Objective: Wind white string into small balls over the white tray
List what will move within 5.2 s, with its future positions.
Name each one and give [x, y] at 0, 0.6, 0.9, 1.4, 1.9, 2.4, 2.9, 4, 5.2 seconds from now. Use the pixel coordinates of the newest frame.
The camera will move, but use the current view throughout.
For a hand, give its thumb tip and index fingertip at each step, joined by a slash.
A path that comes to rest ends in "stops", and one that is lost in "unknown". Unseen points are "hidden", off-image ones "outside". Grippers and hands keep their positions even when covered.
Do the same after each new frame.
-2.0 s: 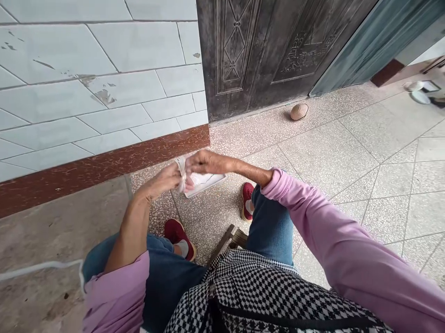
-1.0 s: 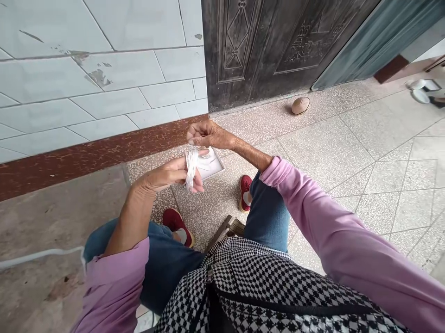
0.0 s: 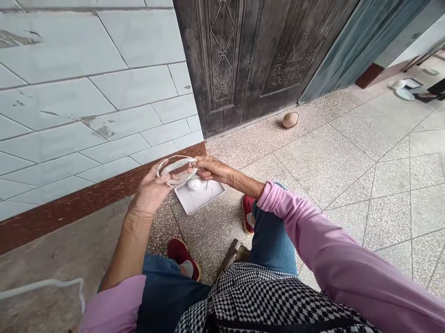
white string bundle: [178, 169] [188, 164] [184, 163] [170, 164] [189, 172] [185, 165] [188, 164] [181, 174] [183, 165]
right hand: [186, 165]/[190, 165] [197, 157]/[194, 154] [192, 157]/[195, 156] [198, 163]/[202, 166] [187, 173]/[186, 167] [193, 159]/[188, 151] [188, 159]/[177, 143] [180, 177]/[183, 174] [177, 166]/[187, 165]

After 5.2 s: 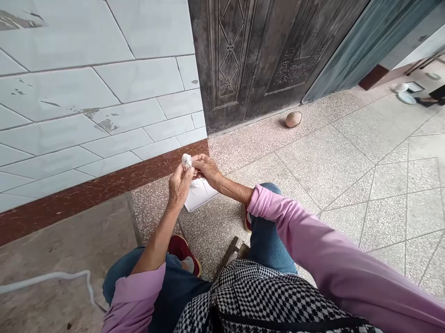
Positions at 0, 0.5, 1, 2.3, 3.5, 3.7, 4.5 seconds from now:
white string bundle: [187, 162] [179, 163] [179, 162] [176, 161] [183, 171] [184, 169] [191, 178]
right hand: [181, 163]/[191, 163] [182, 170]/[179, 163] [179, 175]/[169, 160] [181, 163]/[179, 157] [181, 163]/[187, 171] [182, 163]/[188, 171] [190, 163]/[194, 169]

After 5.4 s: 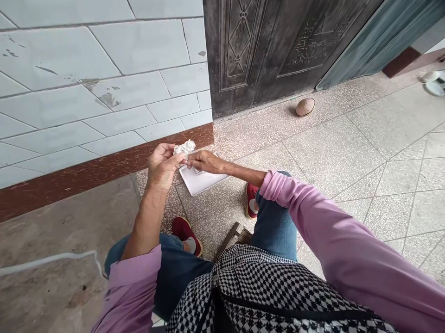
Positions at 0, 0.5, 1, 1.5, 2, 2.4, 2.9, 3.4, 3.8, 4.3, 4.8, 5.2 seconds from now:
white string bundle: [185, 148] [197, 162] [180, 148] [187, 149] [188, 152] [190, 153] [109, 154] [93, 162] [175, 145] [184, 150] [187, 148] [197, 159]
left hand: [187, 156]/[176, 150] [198, 168]/[190, 154] [183, 151]/[170, 148] [189, 157]/[179, 150] [195, 159]/[188, 149] [195, 155]/[192, 150] [108, 134]/[106, 149] unknown
right hand: [188, 161]/[192, 168] [191, 149]/[201, 154] [184, 159]/[191, 165] [193, 146]/[196, 151] [182, 154]/[191, 158] [182, 159]/[194, 162] [217, 132]/[223, 137] [275, 126]/[275, 128] [214, 140]/[209, 136] [190, 158]/[194, 163] [193, 159]/[200, 165] [196, 143]/[202, 151]

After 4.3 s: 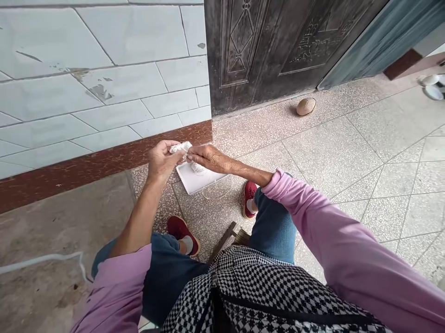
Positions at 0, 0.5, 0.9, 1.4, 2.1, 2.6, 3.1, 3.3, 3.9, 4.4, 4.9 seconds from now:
white string bundle: [181, 148] [184, 146] [194, 157] [187, 157] [190, 147] [189, 150] [185, 151] [177, 148] [189, 151] [177, 147] [196, 151]
left hand: [191, 150]/[179, 146] [189, 152]/[177, 144] [198, 164]/[190, 153] [194, 159]/[184, 153] [193, 153]/[184, 144] [193, 156]/[183, 153] [189, 154]/[184, 151] [181, 149]/[172, 149] [192, 155]/[181, 152] [182, 147]/[170, 149] [201, 157]/[192, 152]
right hand: [187, 156]/[191, 162] [190, 158]/[197, 164] [194, 141]/[200, 150] [190, 153]/[198, 159] [191, 149]/[198, 153] [179, 149]/[194, 154] [184, 149]/[198, 158] [185, 161]/[193, 169] [183, 147]/[196, 153] [187, 163]/[191, 170] unknown

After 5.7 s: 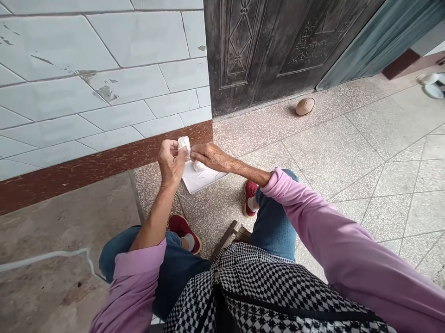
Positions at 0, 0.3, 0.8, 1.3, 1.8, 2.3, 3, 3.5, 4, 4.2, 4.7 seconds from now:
white string bundle: [184, 146] [199, 150] [194, 149] [188, 145] [189, 150] [194, 148] [199, 153] [182, 142] [193, 148] [186, 145] [197, 151]
left hand: [189, 147]/[177, 146] [203, 151]/[194, 148] [197, 151]/[190, 146] [194, 150]/[183, 145] [198, 153]/[190, 147] [196, 153]/[189, 145] [201, 156]/[195, 151] [187, 143]/[172, 143] [197, 149]/[188, 145] [190, 145]/[177, 144] [199, 153]/[194, 147]
right hand: [188, 156]/[195, 161] [197, 136]/[205, 140] [194, 137]/[201, 144] [192, 147]/[199, 152] [195, 151]/[200, 157] [195, 141]/[202, 150] [197, 139]/[205, 147] [189, 157]/[196, 164] [195, 138]/[206, 147] [193, 146]/[199, 155] [199, 141]/[206, 147]

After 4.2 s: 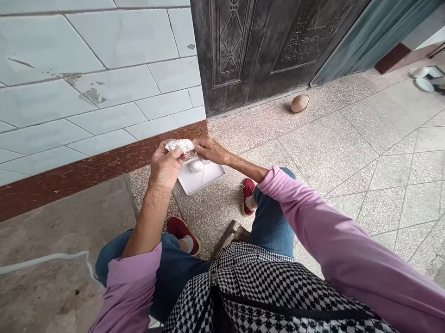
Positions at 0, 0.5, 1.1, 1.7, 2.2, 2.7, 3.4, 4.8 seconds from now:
white string bundle: [180, 146] [192, 152] [181, 144] [199, 157] [190, 152] [182, 150] [200, 159] [185, 147]
left hand: [183, 147]/[171, 146] [194, 154]/[189, 148] [182, 146]/[174, 144] [197, 159]/[194, 151] [189, 153]/[182, 149] [189, 151]/[177, 149] [205, 164]/[198, 154] [184, 152]/[178, 142]
right hand: [187, 148]/[193, 156] [193, 142]/[200, 148] [187, 148]/[194, 156] [190, 143]/[201, 150] [185, 145]/[195, 152] [188, 158]/[198, 163] [190, 142]/[203, 146] [187, 150]/[196, 157]

